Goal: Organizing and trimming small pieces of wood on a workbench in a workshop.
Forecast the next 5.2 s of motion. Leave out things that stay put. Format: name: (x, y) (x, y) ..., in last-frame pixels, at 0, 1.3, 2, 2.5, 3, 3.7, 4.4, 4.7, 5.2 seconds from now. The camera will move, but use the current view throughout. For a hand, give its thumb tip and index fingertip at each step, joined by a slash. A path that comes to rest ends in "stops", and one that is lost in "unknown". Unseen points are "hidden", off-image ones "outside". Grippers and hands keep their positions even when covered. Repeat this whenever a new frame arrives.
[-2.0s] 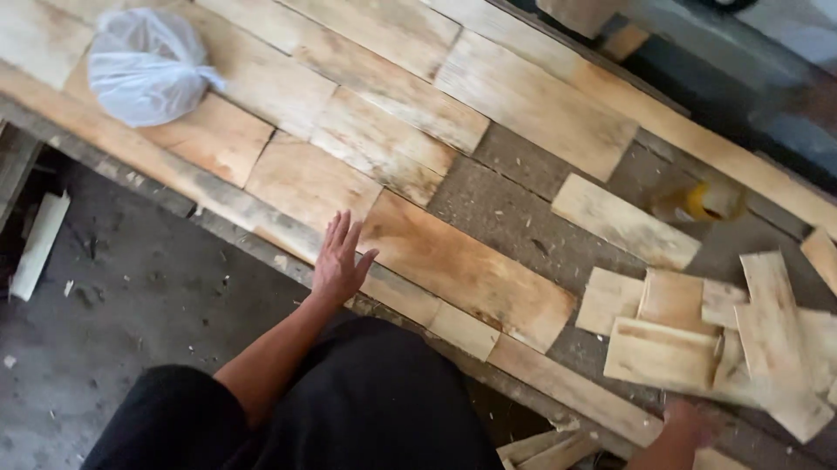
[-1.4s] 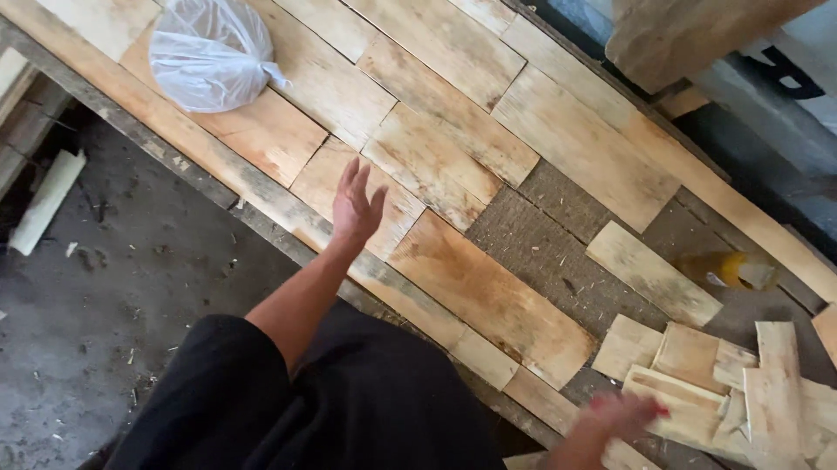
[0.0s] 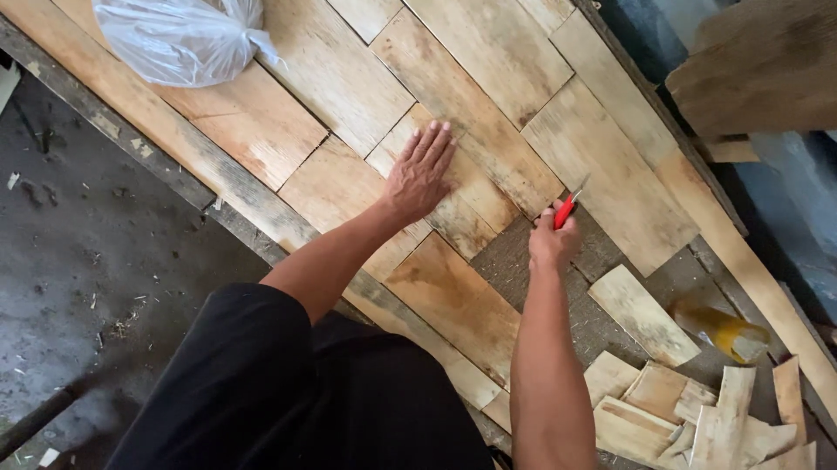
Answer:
red utility knife: (565, 210) (571, 254) (499, 351) (510, 337) (521, 338) (559, 236) (552, 240) (550, 244) (553, 250)
long wood veneer strip: (468, 115) (498, 111) (546, 193) (516, 231) stops
left hand: (459, 187)/(453, 137) (458, 185)/(456, 143) (508, 236)/(511, 234) (497, 255)/(497, 245) (495, 297)/(515, 259) (476, 314)/(517, 267) stops
right hand: (549, 211)/(554, 204) (563, 236)/(568, 236) (512, 325)/(500, 326) (493, 327)/(497, 322) (512, 329)/(519, 330) (551, 250)/(579, 229) (540, 257)/(570, 232) (538, 262)/(564, 236) (547, 266)/(568, 240)

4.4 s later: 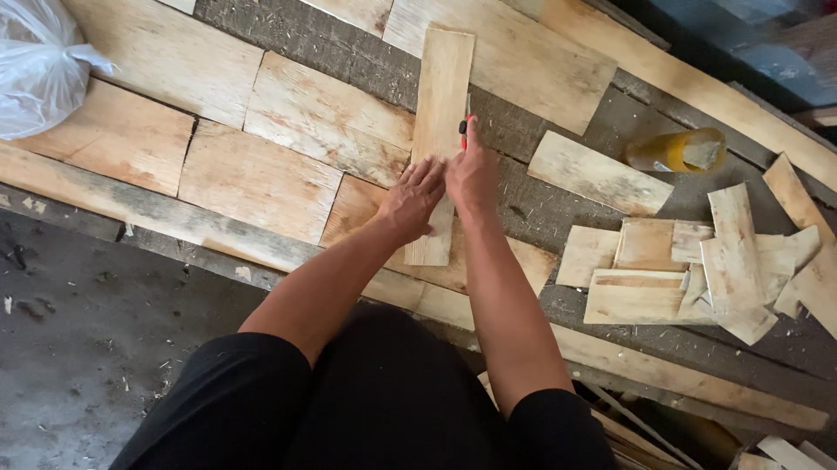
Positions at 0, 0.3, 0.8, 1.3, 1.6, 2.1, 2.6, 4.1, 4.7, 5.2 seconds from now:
red utility knife: (466, 132) (467, 137) (470, 141) (470, 148) (468, 154) (465, 158) (465, 166) (465, 191) (464, 199) (460, 212)
right hand: (462, 154)/(478, 116) (463, 160)/(476, 124) (471, 159)/(479, 125) (469, 162)/(476, 131) (469, 173)/(477, 138) (468, 176)/(477, 142) (468, 185)/(474, 155) (464, 216)/(471, 183) (462, 227)/(470, 195) (457, 226)/(467, 203)

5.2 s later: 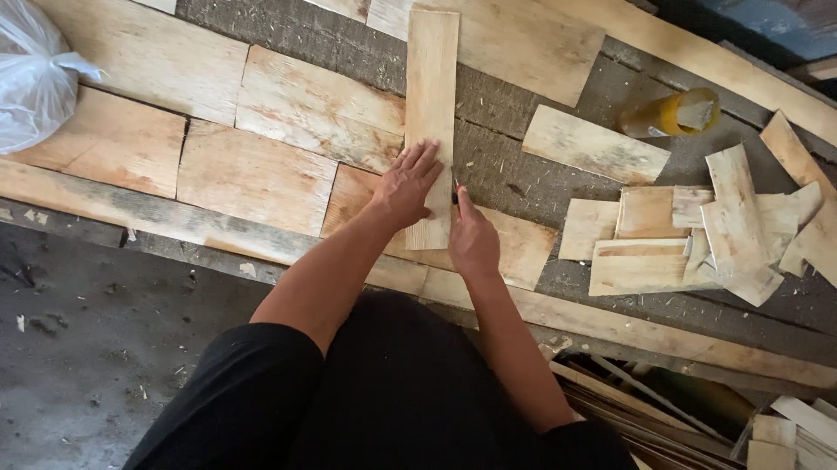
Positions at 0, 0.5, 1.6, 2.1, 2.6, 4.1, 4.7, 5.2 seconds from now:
red utility knife: (455, 197) (456, 216) (462, 107) (459, 119) (455, 151) (515, 254) (537, 246) (537, 246)
thin wood sliver: hidden hidden hidden hidden hidden (459, 138) (461, 141) (508, 133)
left hand: (431, 217)/(440, 161) (430, 215)/(439, 161) (430, 218)/(440, 162) (430, 216)/(440, 160) (432, 215)/(441, 161) (430, 215)/(441, 159) (408, 205)/(399, 201) (408, 204)/(396, 195)
right hand: (453, 212)/(462, 187) (455, 237)/(462, 210) (463, 127)/(471, 92) (461, 135)/(467, 106) (460, 174)/(465, 140) (498, 258)/(522, 243) (468, 182)/(475, 181) (492, 184)/(493, 180)

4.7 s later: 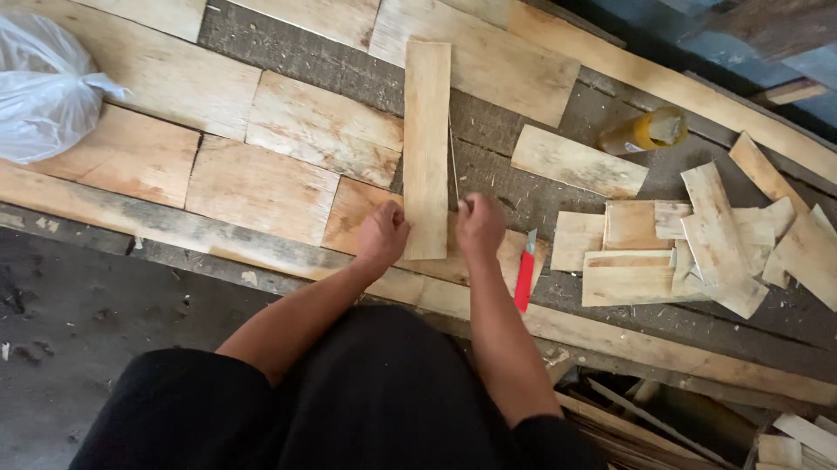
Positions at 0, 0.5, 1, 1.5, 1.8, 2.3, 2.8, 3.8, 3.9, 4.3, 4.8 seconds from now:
long wood veneer strip: (426, 150) (423, 146) (426, 142) (435, 149) (448, 160) (406, 121) (323, 69) (311, 57) stops
thin wood sliver: (454, 163) (497, 155) hidden hidden hidden hidden hidden hidden hidden hidden hidden
left hand: (407, 222)/(398, 218) (407, 222)/(395, 214) (416, 196)/(401, 193) (418, 195)/(415, 198) (443, 204)/(444, 209) (346, 137)/(345, 134) (205, 78)/(193, 51) (193, 62)/(199, 36) (195, 62)/(198, 36) (200, 60)/(199, 40) (225, 74)/(198, 37)
right hand: (462, 201)/(469, 200) (484, 203)/(485, 199) (529, 374)/(543, 378) (456, 295)/(479, 273) (460, 271)/(468, 245) (511, 196)/(516, 193) (436, 123)/(441, 119) (428, 114)/(439, 111) (428, 114)/(440, 109) stops

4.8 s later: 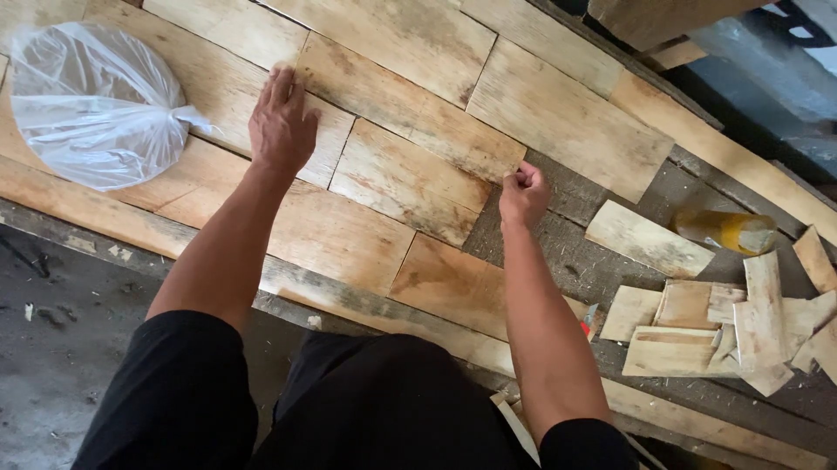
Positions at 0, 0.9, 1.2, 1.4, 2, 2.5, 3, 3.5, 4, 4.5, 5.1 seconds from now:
red utility knife: (587, 324) (587, 324) (587, 324) (587, 324) (587, 324) (578, 332) (575, 332) (537, 255) (454, 166) stops
left hand: (318, 112)/(298, 72) (384, 159)/(374, 108) (386, 164)/(376, 113) (386, 165)/(376, 115) (378, 163)/(366, 112) (391, 146)/(377, 92) (407, 119)/(390, 75) (417, 131)/(391, 84) (407, 131)/(387, 87) (408, 133)/(386, 88) (420, 140)/(386, 86)
right hand: (509, 173)/(521, 163) (487, 199)/(494, 196) (482, 202)/(487, 199) (484, 202)/(489, 199) (551, 270)/(563, 261) (555, 327)/(597, 321) (562, 341)/(584, 336) (526, 262)/(543, 244) (470, 175)/(460, 158) (470, 166)/(456, 156) (475, 167)/(461, 157)

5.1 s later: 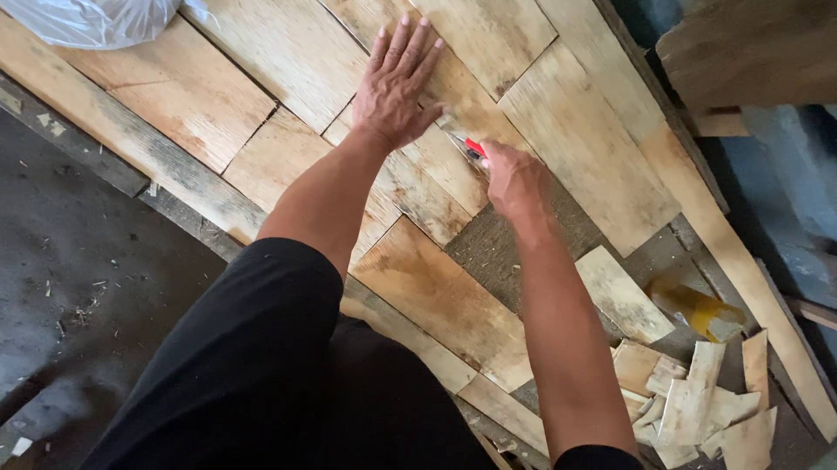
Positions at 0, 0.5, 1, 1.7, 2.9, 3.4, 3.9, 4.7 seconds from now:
red utility knife: (475, 149) (482, 155) (491, 171) (531, 222) (563, 311) (557, 411) (489, 235) (488, 217)
short thin wood sliver: hidden hidden hidden (479, 170) (530, 274) (575, 360) stops
left hand: (453, 110)/(440, 35) (453, 111)/(440, 34) (452, 110)/(444, 35) (451, 106)/(441, 34) (448, 105)/(449, 34) (455, 91)/(448, 29) (386, 141)/(368, 63) (380, 139)/(355, 56)
right hand: (498, 162)/(487, 146) (505, 169)/(493, 153) (509, 184)/(498, 161) (542, 237)/(534, 218) (545, 306)/(547, 311) (543, 399)/(548, 399) (474, 227)/(479, 224) (473, 207)/(478, 206)

